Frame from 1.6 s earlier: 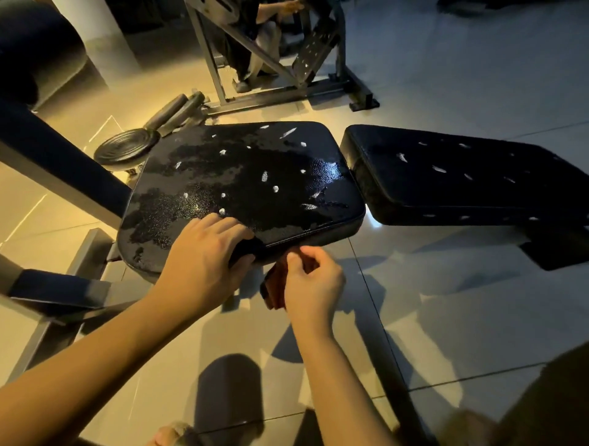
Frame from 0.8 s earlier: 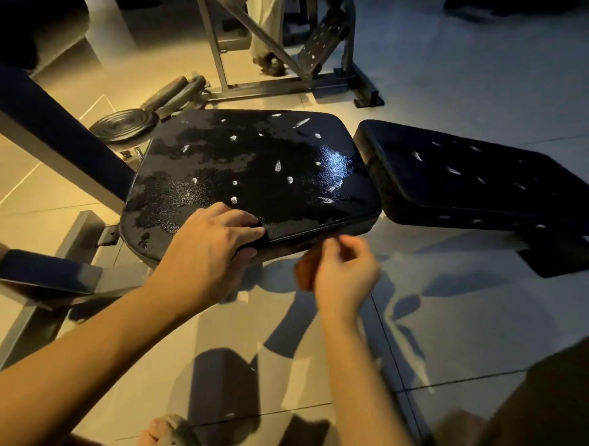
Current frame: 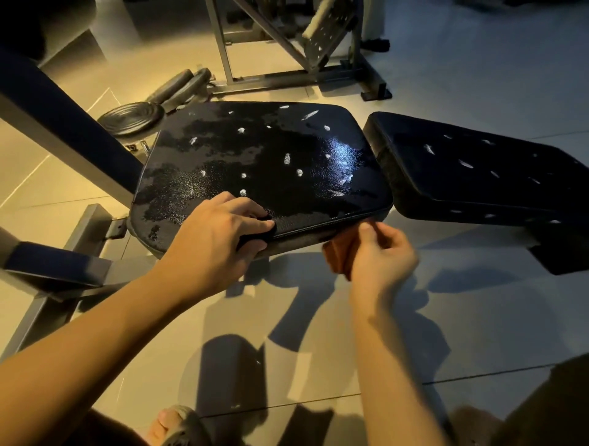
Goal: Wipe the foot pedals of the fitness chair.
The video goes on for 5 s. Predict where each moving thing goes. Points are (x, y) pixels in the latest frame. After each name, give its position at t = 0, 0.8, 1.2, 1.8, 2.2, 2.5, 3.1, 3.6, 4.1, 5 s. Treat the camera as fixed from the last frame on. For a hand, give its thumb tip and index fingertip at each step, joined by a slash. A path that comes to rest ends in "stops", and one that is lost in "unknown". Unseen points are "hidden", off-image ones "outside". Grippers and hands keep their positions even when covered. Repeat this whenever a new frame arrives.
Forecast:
reddish-brown cloth: (342, 250) (263, 279) (297, 265) (316, 260) (336, 253) (366, 241) (325, 257) (312, 261) (336, 253) (296, 265)
left hand: (261, 241)/(272, 224) (268, 237)/(274, 225) (268, 237)/(274, 225) (270, 237)/(272, 227) (271, 240)/(273, 227) (273, 239)/(273, 230) (274, 239)/(272, 230) (275, 238)/(272, 230) stops
right hand: (365, 226)/(372, 221) (284, 249)/(290, 241) (320, 238)/(327, 232) (343, 230)/(349, 223) (358, 226)/(363, 217) (393, 217)/(399, 209) (348, 228)/(355, 221) (332, 232)/(338, 225) (358, 225)/(366, 218) (316, 236)/(321, 230)

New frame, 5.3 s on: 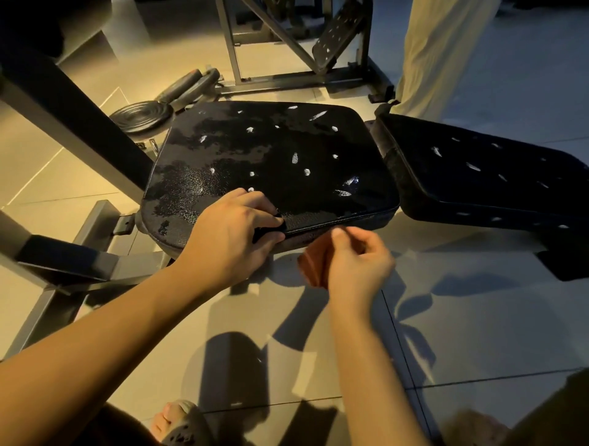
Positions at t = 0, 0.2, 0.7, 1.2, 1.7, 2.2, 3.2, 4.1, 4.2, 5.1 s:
reddish-brown cloth: (318, 258) (277, 272) (289, 270) (296, 264) (400, 226) (306, 246) (254, 225) (251, 152) (239, 150) (204, 140)
left hand: (282, 232)/(282, 222) (281, 232)/(281, 223) (280, 232)/(283, 225) (279, 229)/(284, 224) (278, 230)/(282, 223) (272, 219)/(284, 215) (240, 214)/(253, 189) (173, 183)/(163, 175) (176, 195)/(154, 171) (183, 188)/(159, 179)
right hand: (338, 229)/(344, 226) (297, 242)/(302, 238) (307, 240)/(312, 235) (315, 235)/(324, 231) (424, 215)/(441, 211) (311, 238)/(324, 227) (267, 202)/(265, 186) (223, 132)/(225, 136) (212, 131)/(212, 134) (191, 126)/(196, 128)

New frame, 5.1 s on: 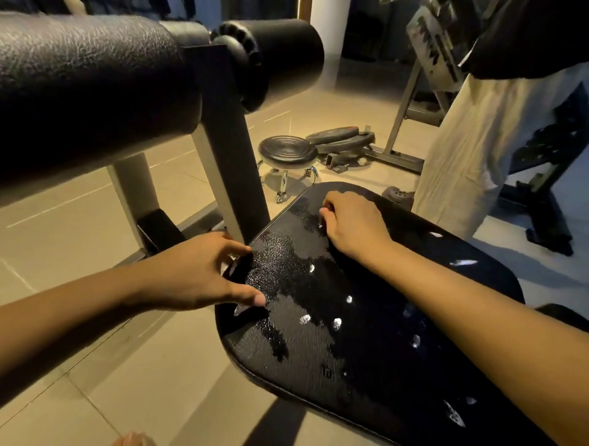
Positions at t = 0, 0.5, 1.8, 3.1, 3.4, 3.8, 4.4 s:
reddish-brown cloth: (323, 223) (349, 209) (288, 351) (301, 245) (331, 229) (288, 268) (348, 210)
left hand: (268, 294)/(260, 246) (258, 314)/(263, 245) (243, 357)/(261, 250) (245, 356)/(269, 259) (247, 353)/(266, 251) (234, 347)/(264, 250) (233, 344)/(261, 252)
right hand: (319, 207)/(323, 208) (345, 188)/(347, 193) (275, 336)/(275, 329) (295, 224)/(296, 226) (324, 213)/(324, 211) (273, 252)/(270, 250) (340, 192)/(341, 196)

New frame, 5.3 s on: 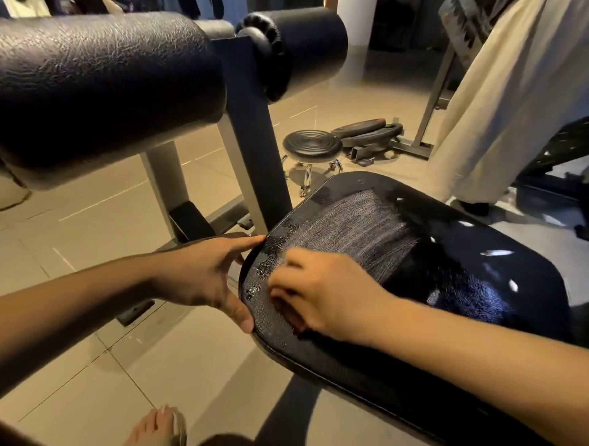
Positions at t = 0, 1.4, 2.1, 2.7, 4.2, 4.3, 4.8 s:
reddish-brown cloth: (288, 312) (418, 237) (326, 280) (287, 309) (326, 244) (337, 226) (367, 180)
left hand: (255, 322)/(279, 235) (258, 325)/(278, 238) (256, 325)/(280, 239) (257, 324)/(285, 252) (296, 266)/(287, 218) (296, 263)/(288, 217) (295, 261)/(289, 213)
right hand: (274, 297)/(274, 290) (411, 215)/(415, 215) (309, 261)/(310, 259) (272, 291)/(272, 284) (314, 230)/(313, 230) (325, 211)/(324, 212) (362, 168)/(362, 174)

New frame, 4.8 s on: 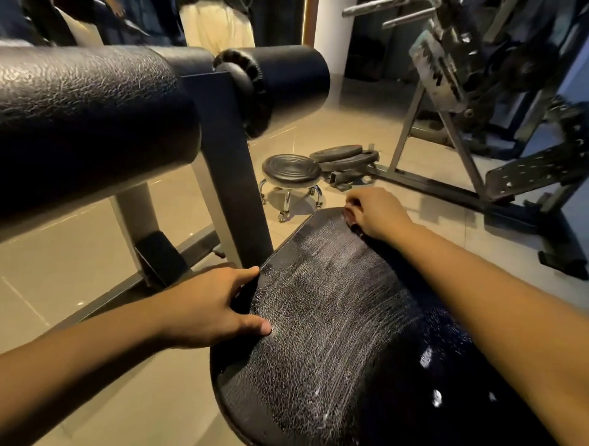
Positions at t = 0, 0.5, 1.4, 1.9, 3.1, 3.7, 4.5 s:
reddish-brown cloth: (351, 217) (350, 216) (369, 217) (345, 238) (319, 312) (366, 271) (324, 335)
right hand: (345, 204)/(345, 211) (351, 199)/(349, 205) (375, 207)/(372, 209) (342, 225)/(342, 228) (304, 290)/(304, 286) (355, 252)/(356, 252) (307, 310)/(307, 303)

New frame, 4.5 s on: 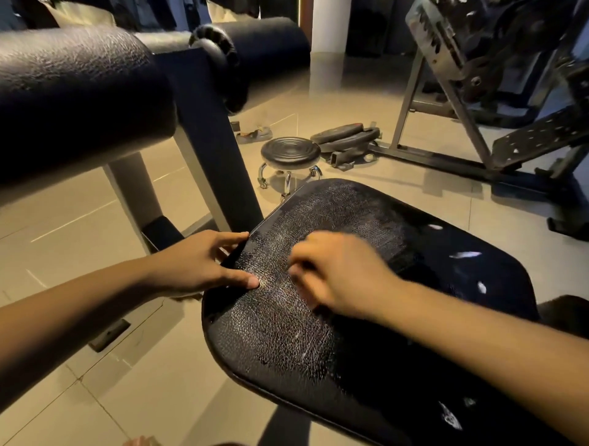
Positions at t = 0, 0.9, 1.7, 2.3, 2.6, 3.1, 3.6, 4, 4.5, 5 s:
reddish-brown cloth: (305, 289) (350, 244) (343, 229) (365, 221) (314, 280) (309, 297) (337, 266) (291, 343) (302, 369) (326, 374)
left hand: (264, 280)/(257, 232) (258, 275)/(260, 230) (261, 279)/(261, 234) (260, 276)/(260, 231) (265, 278)/(260, 231) (266, 277)/(259, 229) (262, 275)/(264, 231) (278, 274)/(263, 233) (274, 278)/(255, 258) (287, 300)/(276, 246)
right hand: (287, 266)/(288, 262) (337, 227)/(343, 224) (334, 209)/(338, 210) (358, 204)/(360, 200) (298, 265)/(297, 257) (290, 276)/(293, 273) (318, 248)/(318, 245) (282, 324)/(278, 312) (294, 342)/(292, 333) (315, 337)/(319, 328)

